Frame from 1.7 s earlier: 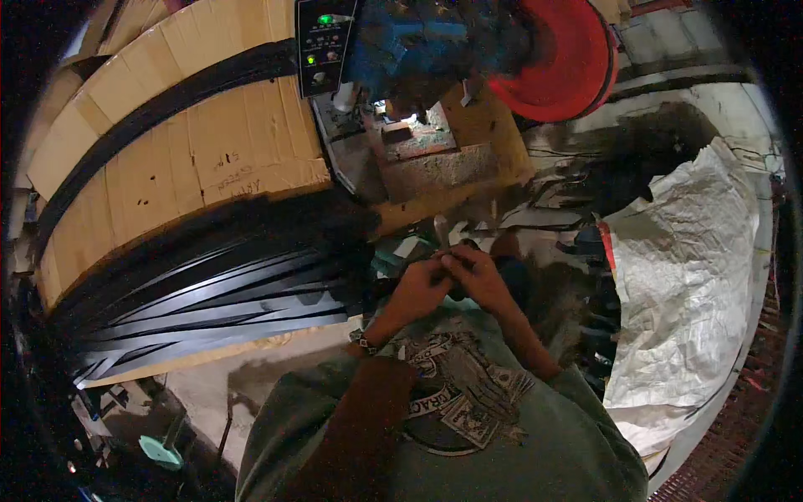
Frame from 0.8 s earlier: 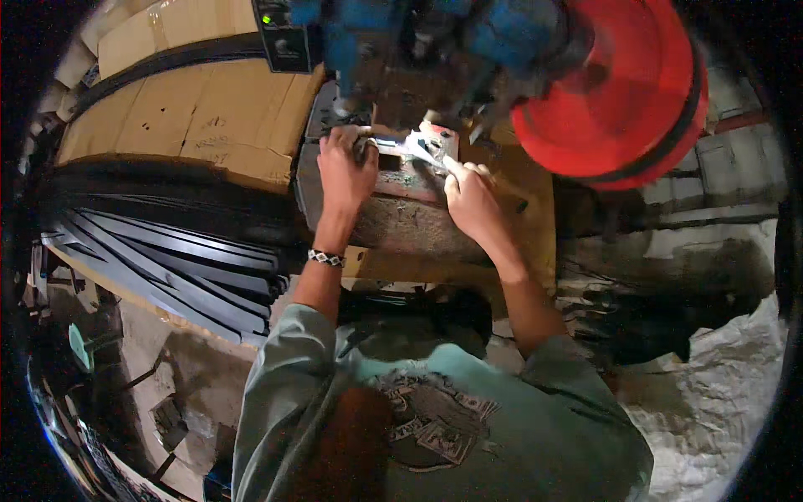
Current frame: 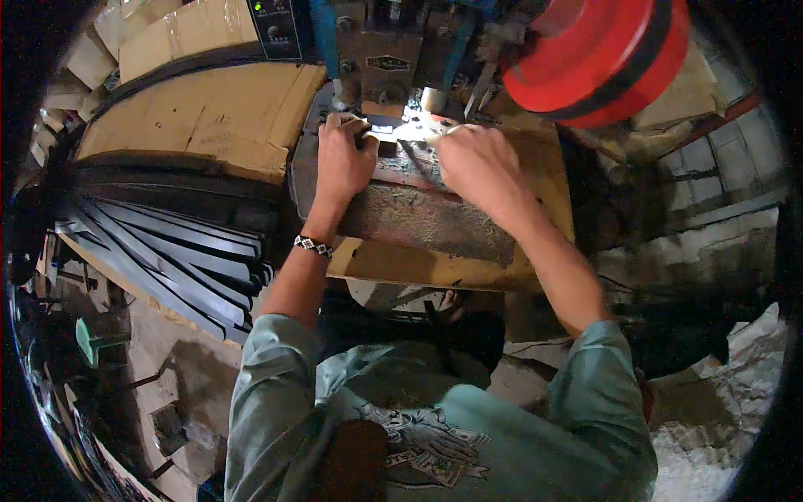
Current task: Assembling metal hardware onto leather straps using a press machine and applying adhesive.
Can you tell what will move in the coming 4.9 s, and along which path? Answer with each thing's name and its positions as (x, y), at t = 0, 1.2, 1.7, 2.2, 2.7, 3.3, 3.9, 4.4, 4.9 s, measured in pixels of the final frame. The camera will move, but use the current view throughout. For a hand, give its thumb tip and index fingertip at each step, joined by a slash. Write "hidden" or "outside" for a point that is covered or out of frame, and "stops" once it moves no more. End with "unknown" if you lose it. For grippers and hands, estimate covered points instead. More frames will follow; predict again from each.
right hand: (444, 153)/(446, 153) (430, 144)/(435, 142) (451, 170)/(448, 163) (452, 154)/(451, 147) (456, 148)/(444, 136) (448, 154)/(442, 145) (442, 150)/(437, 149) (457, 152)/(440, 143) (444, 152)/(436, 141)

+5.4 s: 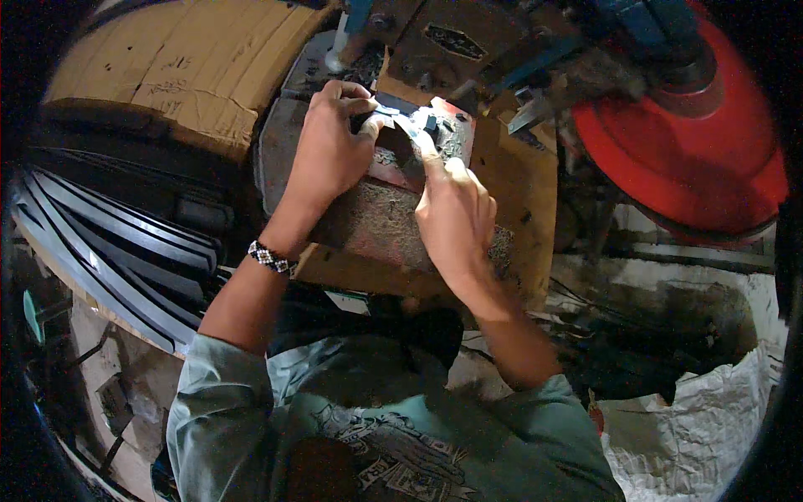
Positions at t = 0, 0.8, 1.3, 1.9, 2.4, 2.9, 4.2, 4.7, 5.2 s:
metal spoon: (414, 136) (419, 138) (418, 128) (412, 131) (419, 134) (412, 128) (407, 126) (409, 133) (399, 122)
left hand: (373, 124)/(371, 108) (372, 117)/(366, 106) (375, 123)/(370, 109) (377, 119)/(366, 93) (375, 112)/(365, 93) (377, 120)/(370, 100) (363, 92)/(359, 85) (360, 94)/(351, 91) (362, 95)/(351, 94)
right hand: (436, 176)/(429, 150) (429, 149)/(423, 138) (448, 154)/(430, 136) (431, 167)/(426, 151) (421, 141)/(420, 131) (434, 172)/(423, 144) (418, 161)/(417, 154) (409, 153)/(417, 167) (405, 146)/(414, 142)

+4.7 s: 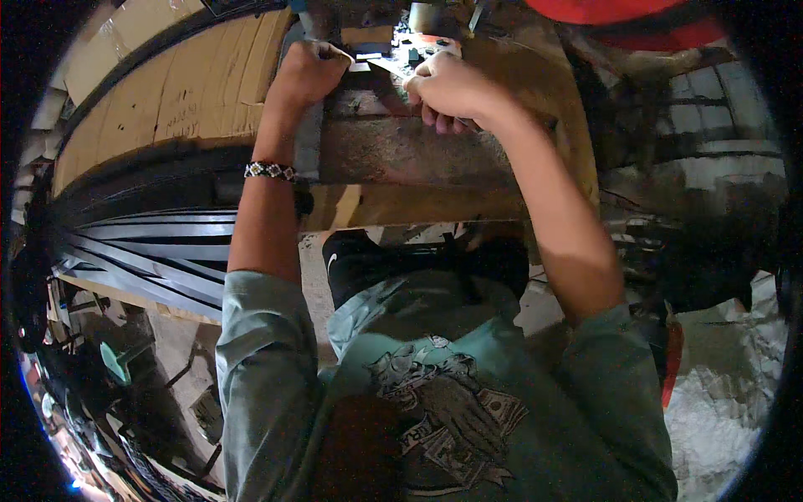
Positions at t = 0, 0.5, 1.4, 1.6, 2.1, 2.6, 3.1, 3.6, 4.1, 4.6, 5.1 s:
metal spoon: (399, 72) (387, 66) (419, 72) (451, 88) (438, 91) (435, 91) (438, 89) (440, 91) (442, 93) (433, 88) (425, 99)
left hand: (345, 57)/(338, 58) (351, 59)/(343, 62) (354, 52)/(345, 44) (376, 57)/(367, 49) (357, 53)/(354, 48) (330, 57)/(329, 45) (349, 52)/(343, 55) (366, 57)/(352, 49) (359, 56)/(359, 50) (368, 61)/(366, 45) (364, 70)/(364, 66)
right hand: (404, 89)/(420, 99) (399, 84)/(409, 79) (415, 83)/(431, 86) (460, 100)/(468, 108) (452, 113)/(466, 113) (444, 113)/(460, 109) (446, 111)/(461, 107) (459, 109)/(472, 99) (459, 109)/(473, 94) (446, 107)/(459, 95) (438, 118)/(458, 109)

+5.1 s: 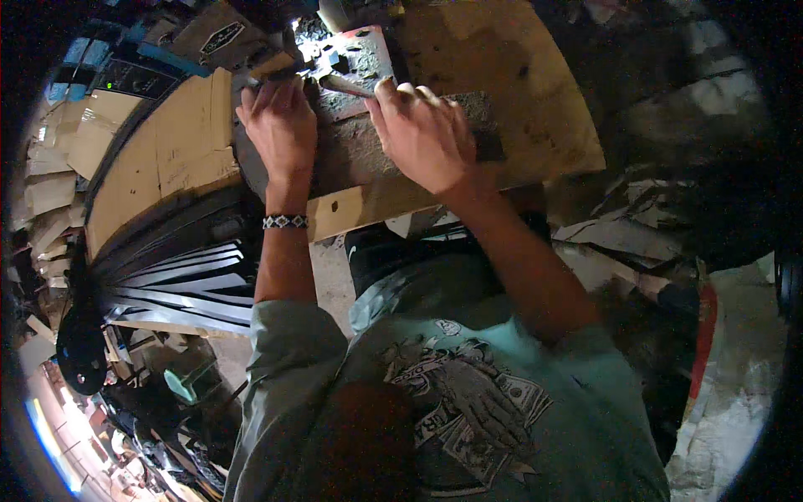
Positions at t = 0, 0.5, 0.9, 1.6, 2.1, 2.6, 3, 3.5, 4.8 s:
metal spoon: (358, 90) (367, 87) (379, 81) (376, 113) (384, 102) stops
small black rectangular piece: hidden hidden (284, 177) (310, 169) (325, 154) (313, 154) (304, 154) (308, 150) (402, 72)
left hand: (298, 85)/(296, 81) (237, 165)/(234, 161) (272, 195)/(272, 186) (299, 180)/(288, 157) (310, 157)/(315, 143) (294, 153)/(295, 144) (295, 158)/(291, 148) (300, 154)/(295, 145) (317, 90)/(307, 91)
right hand: (372, 105)/(391, 88) (380, 98)/(395, 87) (387, 97)/(400, 86) (338, 127)/(346, 114) (348, 99)/(343, 89) (347, 59)/(316, 63) (350, 54)/(325, 53) (342, 54)/(321, 50) (406, 75)/(402, 71)

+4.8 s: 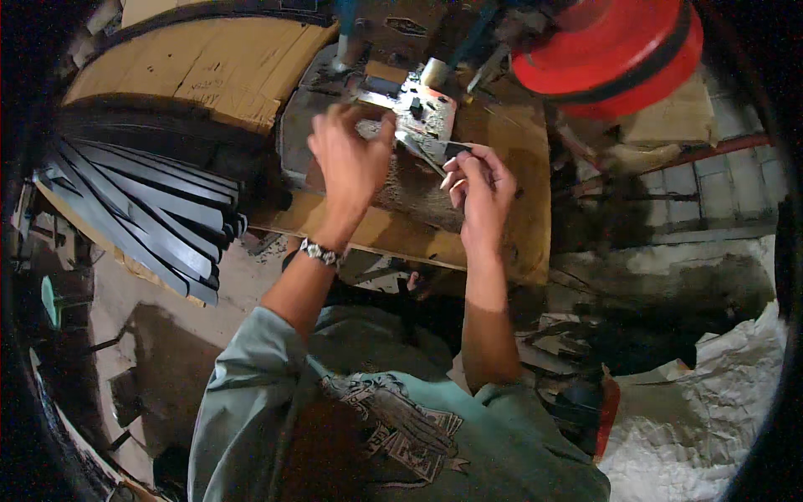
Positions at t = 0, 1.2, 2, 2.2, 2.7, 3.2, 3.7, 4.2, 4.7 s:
small black rectangular piece: (458, 151) (468, 160) (464, 164) (466, 165) (471, 167) (470, 163) (463, 160) (401, 152) (412, 171)
left hand: (393, 119)/(380, 113) (366, 94)/(348, 87) (368, 100)/(353, 91) (365, 101)/(347, 89) (357, 95)/(346, 93) (351, 90)/(330, 81) (358, 89)/(329, 77) (345, 78)/(333, 73) (379, 87)/(359, 82)
right hand: (460, 154)/(458, 150) (457, 161)/(454, 153) (456, 167)/(457, 161) (450, 166)/(454, 157) (453, 165)/(452, 158) (451, 158)/(449, 150) (447, 156)/(449, 148) (380, 151)/(384, 142) (376, 80)/(377, 83)

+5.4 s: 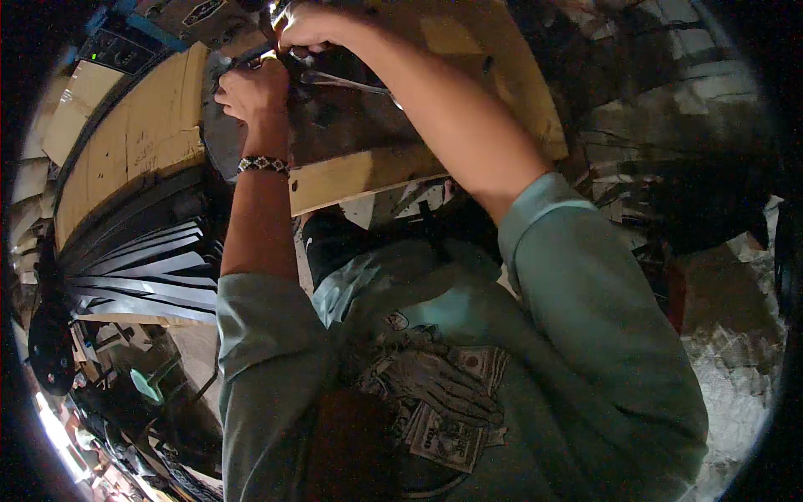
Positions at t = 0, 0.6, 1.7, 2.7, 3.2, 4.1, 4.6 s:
left hand: (270, 62)/(243, 73) (271, 61)/(248, 73) (259, 72)/(259, 70) (251, 73)/(250, 74) (246, 78)/(247, 75) (186, 128)/(208, 123) (295, 208)/(296, 209)
right hand: (269, 51)/(279, 43) (274, 52)/(284, 37) (314, 34)/(317, 30) (318, 44)/(314, 39) (394, 29)/(396, 25) (417, 101)/(413, 87) (336, 130)/(340, 109)

